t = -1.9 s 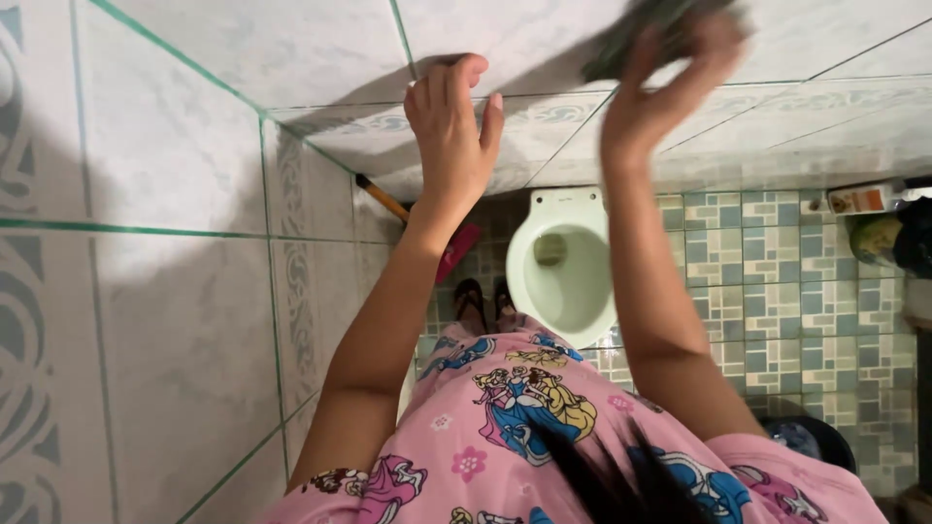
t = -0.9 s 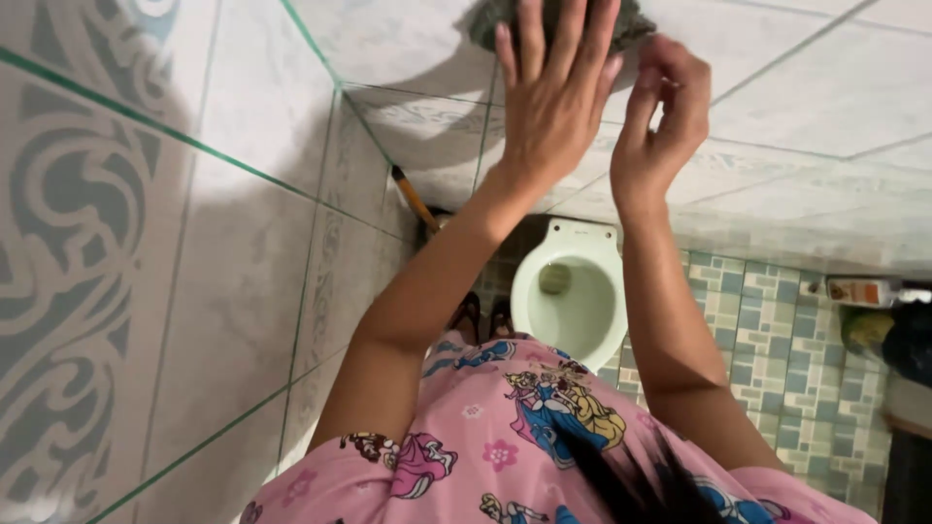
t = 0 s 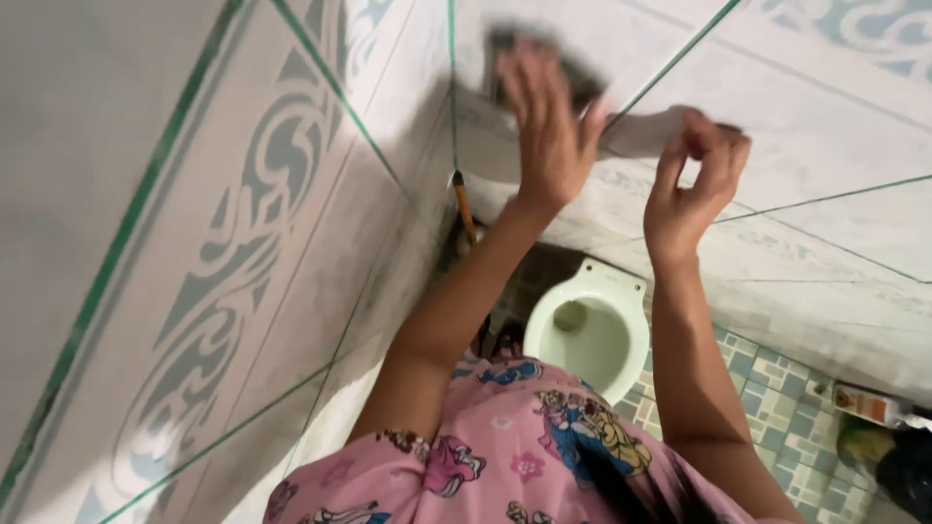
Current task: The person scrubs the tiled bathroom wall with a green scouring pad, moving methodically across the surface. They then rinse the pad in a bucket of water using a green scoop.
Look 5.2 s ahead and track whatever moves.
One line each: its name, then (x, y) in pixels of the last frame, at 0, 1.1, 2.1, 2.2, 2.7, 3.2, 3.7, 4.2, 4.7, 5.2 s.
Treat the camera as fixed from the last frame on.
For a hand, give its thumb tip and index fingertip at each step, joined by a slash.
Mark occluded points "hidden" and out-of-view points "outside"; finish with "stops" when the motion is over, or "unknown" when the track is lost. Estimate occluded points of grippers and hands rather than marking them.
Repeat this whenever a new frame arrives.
green scouring pad: (537, 71) outside (781, 59) (744, 72) (639, 80) (505, 49) (526, 82) (611, 128) (773, 141) (805, 181)
left hand: (602, 102)/(548, 54) (694, 73)/outside (743, 120)/(829, 60) (716, 137)/(798, 99) (677, 128)/(659, 81) (559, 82)/(500, 49) (534, 124)/(494, 100) (620, 168)/(643, 139) (753, 200)/(800, 177) (757, 187)/(802, 147)
right hand: (681, 140)/(687, 116) (679, 138)/(687, 118) (757, 173)/(771, 152) (770, 179)/(785, 157) (735, 170)/(749, 152) (686, 157)/(699, 135) (672, 174)/(694, 148) (682, 194)/(705, 169) (765, 219)/(784, 195) (701, 187)/(758, 175)

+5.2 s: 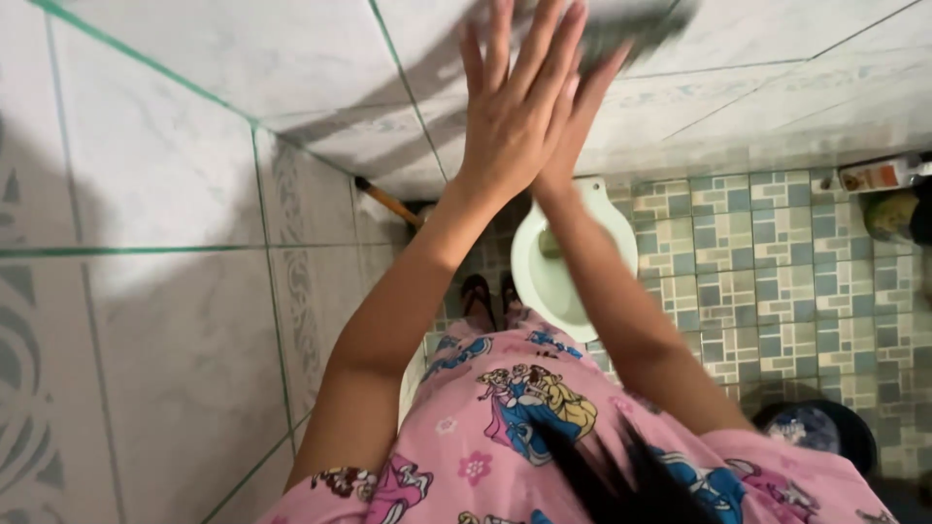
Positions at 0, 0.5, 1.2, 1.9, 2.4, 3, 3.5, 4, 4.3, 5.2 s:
green scouring pad: (629, 29) (618, 63) (374, 163) (267, 184) (298, 246) (223, 300) (195, 371) (186, 419) (288, 345) (245, 463)
left hand: (565, 70)/(568, 14) (558, 79)/(573, 28) (371, 250)/(315, 212) (286, 327)/(217, 303) (289, 372)/(207, 367) (280, 442)/(189, 449) outside outside outside outside
right hand: (540, 88)/(585, 47) (588, 78)/(631, 59) (385, 174)/(387, 153) (255, 174)/(256, 150) (288, 243)/(282, 201) (245, 325)/(214, 282) (218, 376)/(186, 353) (225, 432)/(197, 403) (280, 352)/(272, 305) (251, 485)/(236, 442)

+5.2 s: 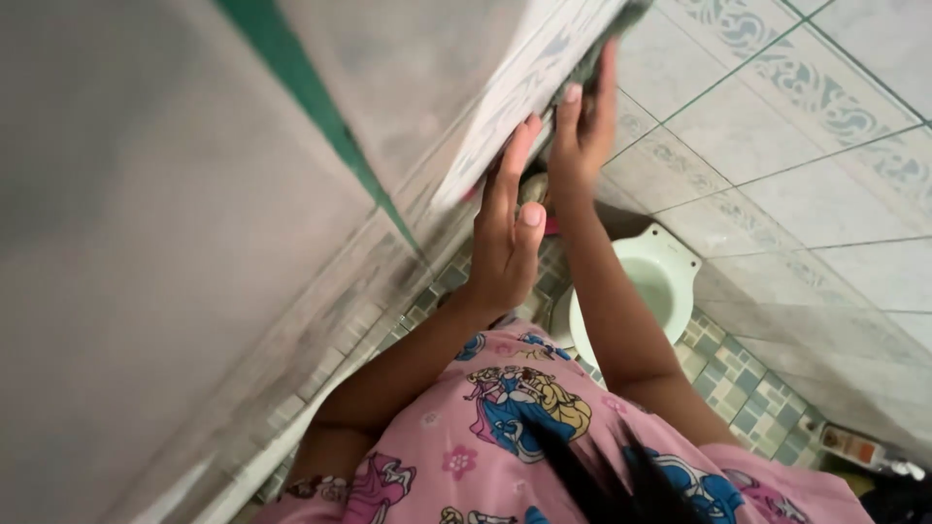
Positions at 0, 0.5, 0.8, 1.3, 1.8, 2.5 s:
green scouring pad: (593, 58) (586, 64) (536, 34) (518, 65) (485, 134) (495, 181)
left hand: (533, 201)/(520, 128) (535, 206)/(511, 126) (517, 199)/(501, 123) (513, 211)/(494, 137) (492, 277)/(460, 203) (472, 299)/(439, 236)
right hand: (573, 79)/(609, 36) (566, 82)/(602, 34) (549, 83)/(579, 24) (526, 88)/(557, 34) (492, 157)/(511, 114) (476, 208)/(502, 155)

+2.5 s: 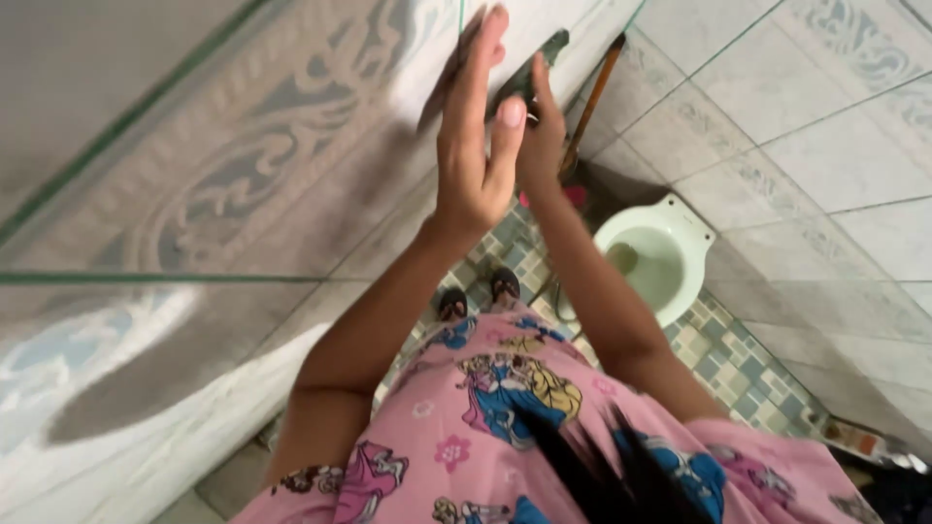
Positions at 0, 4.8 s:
green scouring pad: (529, 76) (461, 49)
left hand: (512, 110)/(488, 37) (362, 210)/(351, 161)
right hand: (508, 103)/(538, 49) (464, 40)/(514, 17)

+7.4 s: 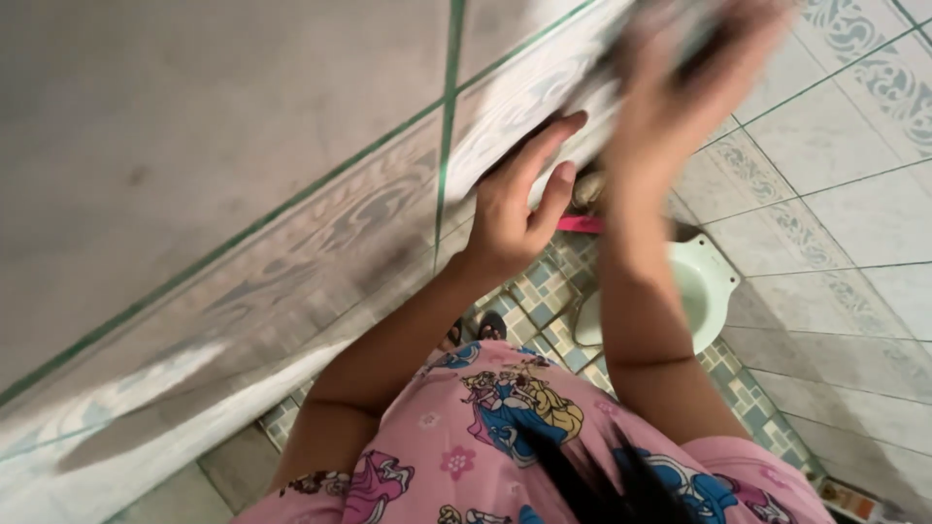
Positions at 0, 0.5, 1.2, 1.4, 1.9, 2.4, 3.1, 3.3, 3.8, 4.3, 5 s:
green scouring pad: (684, 29) (637, 62) (600, 86) (559, 124) (583, 124) (606, 125) (599, 111) (640, 87) (606, 125) (570, 152) (524, 185)
left hand: (561, 178)/(563, 125) (566, 164)/(571, 119) (665, 227)/(682, 144) (650, 221)/(651, 135) (614, 221)/(617, 146) (613, 221)/(613, 152) (666, 171)/(645, 108) (670, 170)/(647, 105) (671, 159)/(646, 100) (671, 149)/(650, 88) (530, 256)/(512, 195)

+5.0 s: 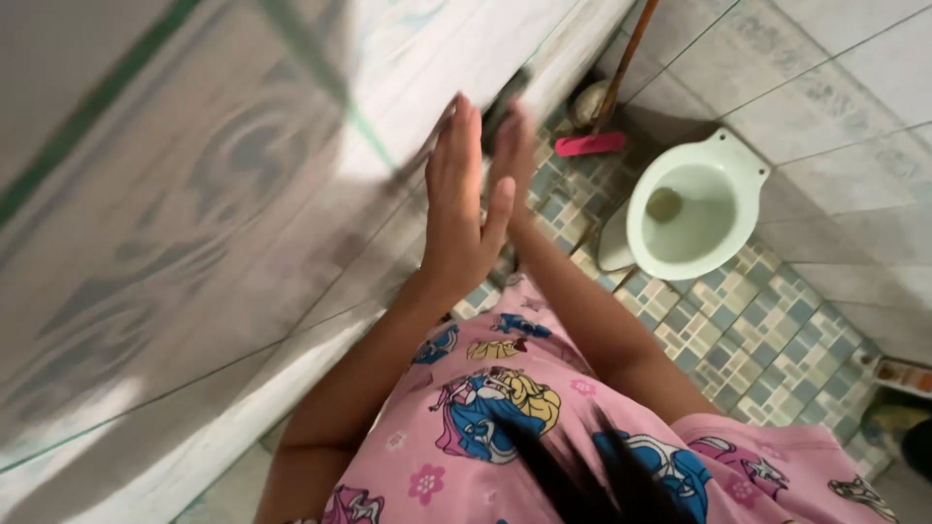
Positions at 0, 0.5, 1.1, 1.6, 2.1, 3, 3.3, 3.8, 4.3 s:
green scouring pad: (504, 105) (482, 86) (458, 84) (524, 34) (491, 93) (546, 10) outside outside outside
left hand: (505, 181)/(471, 113) (431, 257)/(376, 193) (435, 261)/(379, 190) (433, 254)/(373, 183) (443, 247)/(387, 166) (512, 167)/(492, 88) (627, 56)/outside outside outside
right hand: (507, 125)/(512, 107) (479, 122)/(505, 74) (470, 104)/(479, 59) (512, 65)/(548, 5) (478, 130)/(516, 82) (524, 62)/outside outside outside outside

